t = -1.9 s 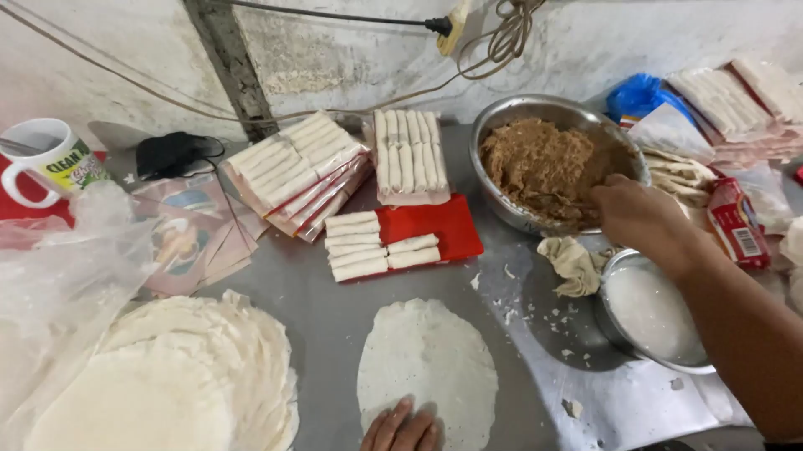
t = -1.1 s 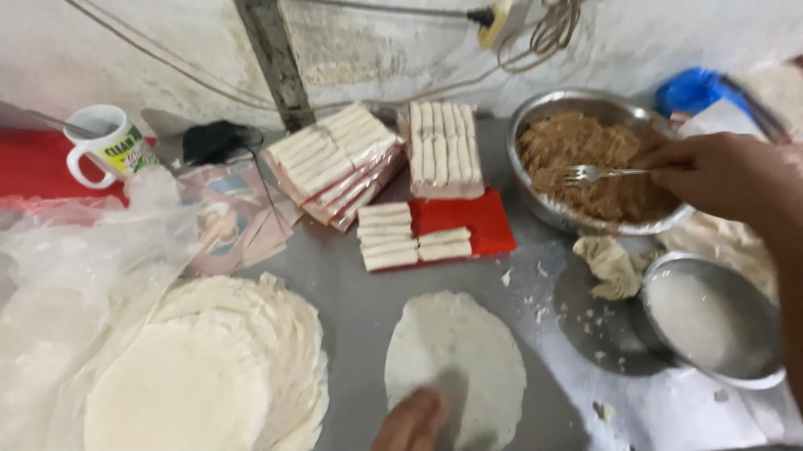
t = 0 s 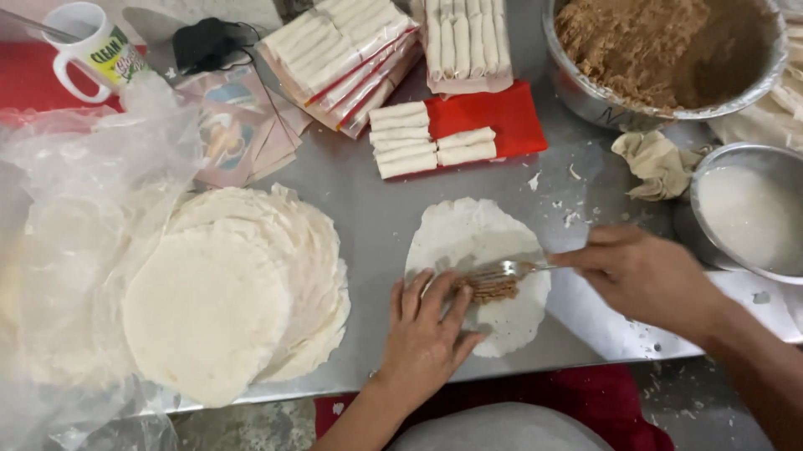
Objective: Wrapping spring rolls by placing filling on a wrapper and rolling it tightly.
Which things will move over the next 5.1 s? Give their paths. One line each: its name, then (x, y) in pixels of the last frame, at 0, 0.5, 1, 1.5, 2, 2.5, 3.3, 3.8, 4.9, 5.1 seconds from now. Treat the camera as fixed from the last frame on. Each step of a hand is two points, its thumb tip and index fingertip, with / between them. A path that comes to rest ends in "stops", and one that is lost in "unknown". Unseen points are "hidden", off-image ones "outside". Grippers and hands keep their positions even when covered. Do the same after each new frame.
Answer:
metal fork: (521, 268) (680, 107) (705, 71) stops
spring roll wrapper: (478, 276) (475, 263) (473, 253) (465, 242) (462, 282) (472, 285) (470, 297) (470, 292) (474, 272) (477, 269)
left hand: (484, 332)/(469, 291) (449, 294)/(448, 293) (435, 311)/(450, 287) (442, 289)/(447, 277) (425, 329)/(446, 305) (497, 344)/(495, 307) (479, 342)/(497, 319) (489, 339)/(497, 314) (474, 317)/(477, 291) (477, 280)/(470, 258)
right hand: (587, 265)/(556, 251) (701, 90)/(685, 85) (512, 293)/(492, 274) (518, 268)/(512, 260) (512, 310)/(500, 305) (578, 306)/(570, 250) (484, 304)/(448, 247) (466, 291)/(440, 241) (489, 301)/(489, 290) (489, 275)/(495, 274)

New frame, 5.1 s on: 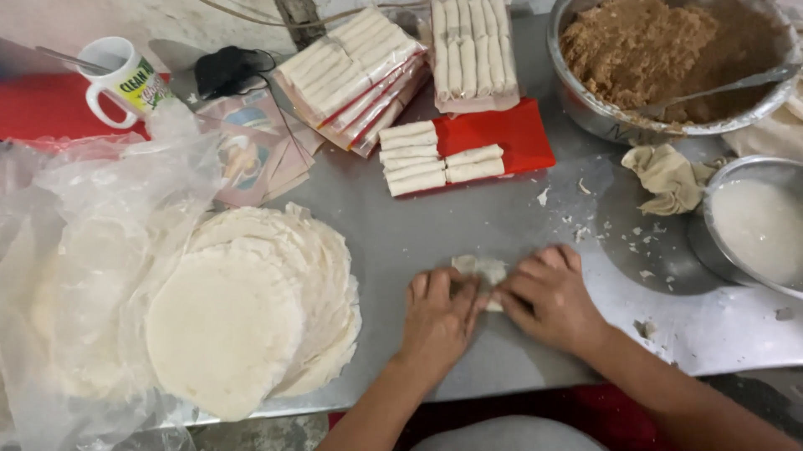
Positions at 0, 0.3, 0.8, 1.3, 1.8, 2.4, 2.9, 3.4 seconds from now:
spring roll wrapper: (483, 286) (482, 281) (482, 258) (484, 262) (486, 137) (463, 141) stops
bunch of round wrappers: (225, 332) (225, 332) (225, 332) (225, 332) (225, 332) (225, 332) (214, 317) (212, 317)
left hand: (482, 298)/(475, 275) (478, 297)/(469, 272) (476, 269)/(474, 251) (473, 261)/(480, 238) (462, 208)/(424, 163) (466, 257)/(449, 223) (293, 333)/(261, 305) (234, 328)/(229, 305)
right hand: (495, 293)/(500, 291) (495, 302)/(500, 294) (493, 267)/(493, 252) (501, 256)/(485, 247) (508, 136)/(491, 128) (573, 151)/(524, 137) unknown

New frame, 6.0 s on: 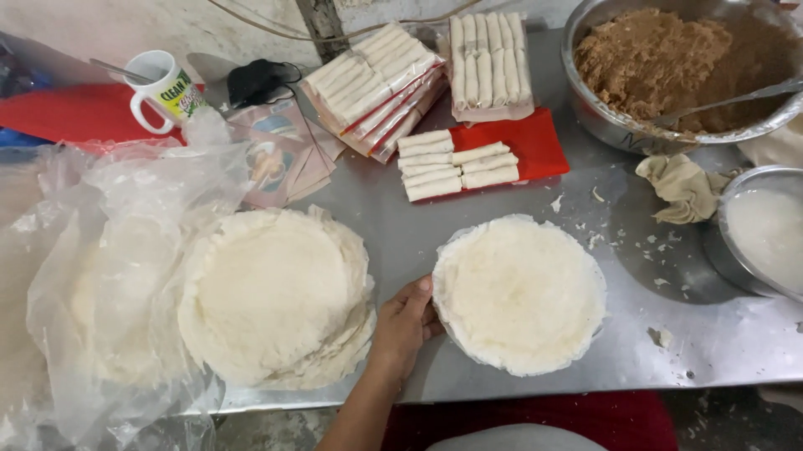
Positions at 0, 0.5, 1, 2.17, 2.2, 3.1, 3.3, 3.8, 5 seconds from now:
spring roll wrapper: hidden hidden hidden hidden hidden (490, 262) (494, 262) (487, 267) (499, 307)
bunch of round wrappers: (519, 296) (522, 311) (520, 297) (486, 283) (488, 286) (273, 265) stops
left hand: (428, 277)/(445, 275) (429, 286)/(445, 294) (458, 292)/(456, 284) (376, 257)/(389, 252) (354, 260)/(369, 265) (449, 297)/(446, 273) (451, 297)/(447, 274) (452, 298)/(442, 273) (447, 302)/(458, 291)

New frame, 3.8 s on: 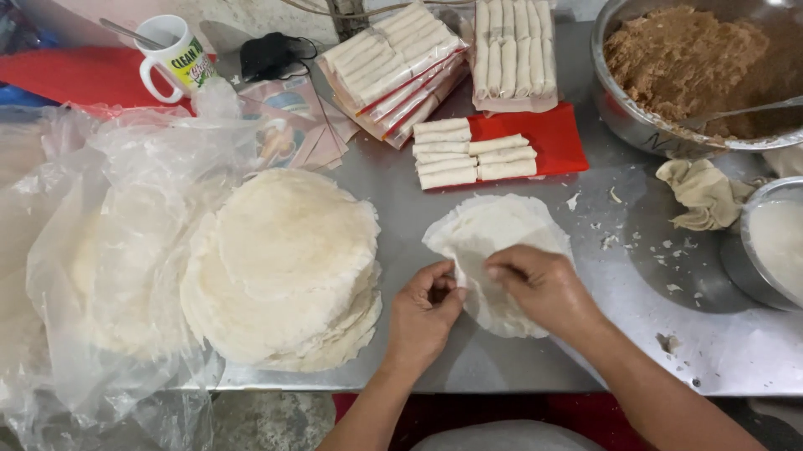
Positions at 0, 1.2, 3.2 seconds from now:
spring roll wrapper: (499, 263) (509, 304) (553, 268)
thin round wrapper: (497, 253) (492, 264) (316, 256)
left hand: (462, 293)/(453, 266) (457, 296)/(469, 286) (491, 294)/(490, 288)
right hand: (492, 273)/(483, 266) (511, 264)/(511, 265) (520, 341)/(507, 302)

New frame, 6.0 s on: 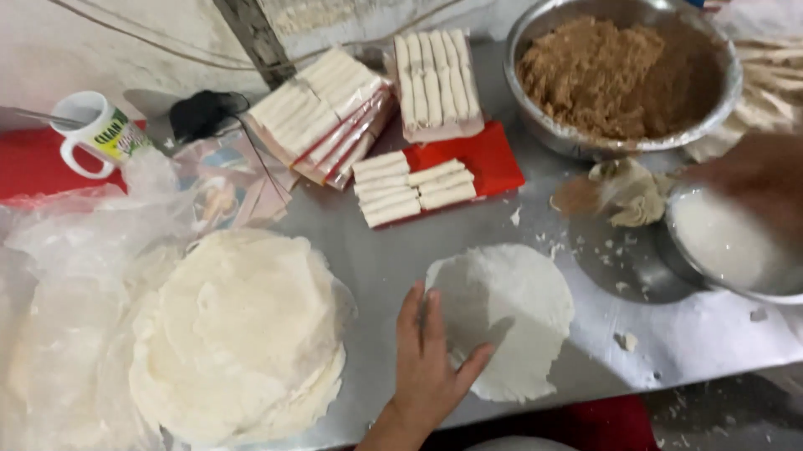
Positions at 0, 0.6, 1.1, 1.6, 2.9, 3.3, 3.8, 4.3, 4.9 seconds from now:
metal fork: hidden (587, 313) (547, 301) (658, 131) (683, 114) stops
spring roll wrapper: (499, 321) (499, 321) (499, 321) (499, 296) (496, 335) (478, 331) (487, 335) (493, 338) (499, 332)
left hand: (492, 343)/(440, 295) (516, 369)/(495, 309) (499, 394)/(479, 343) (462, 319)/(458, 319) (440, 377)/(459, 361) (443, 380)/(462, 362) (512, 393)/(508, 370) (518, 403)/(487, 350) (492, 378)/(498, 358)

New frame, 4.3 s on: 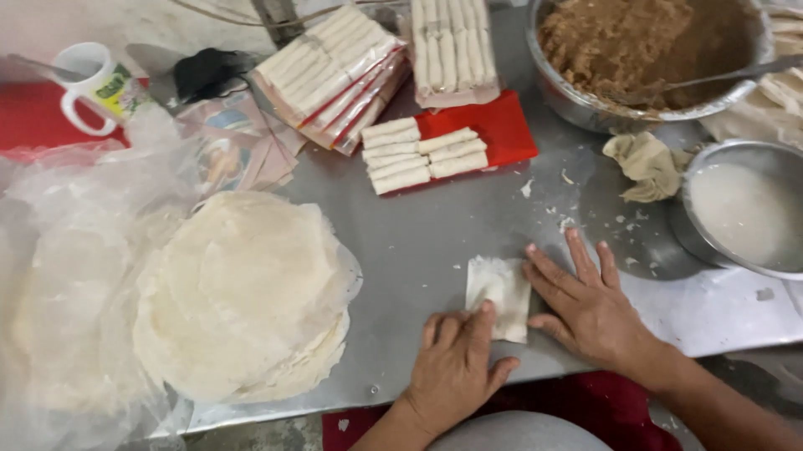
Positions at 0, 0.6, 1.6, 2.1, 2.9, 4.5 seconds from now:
spring roll wrapper: (498, 299) (504, 297) (511, 285) (510, 271) (486, 240) (451, 138)
left hand: (520, 361)/(492, 307) (495, 338)/(502, 317) (503, 283)/(490, 259) (501, 259)/(487, 234) (471, 228)/(476, 225) (449, 201)/(372, 159)
right hand: (532, 323)/(524, 270) (518, 320)/(514, 310) (522, 278)/(534, 283) (522, 258)/(535, 264) (511, 244)/(498, 220) unknown

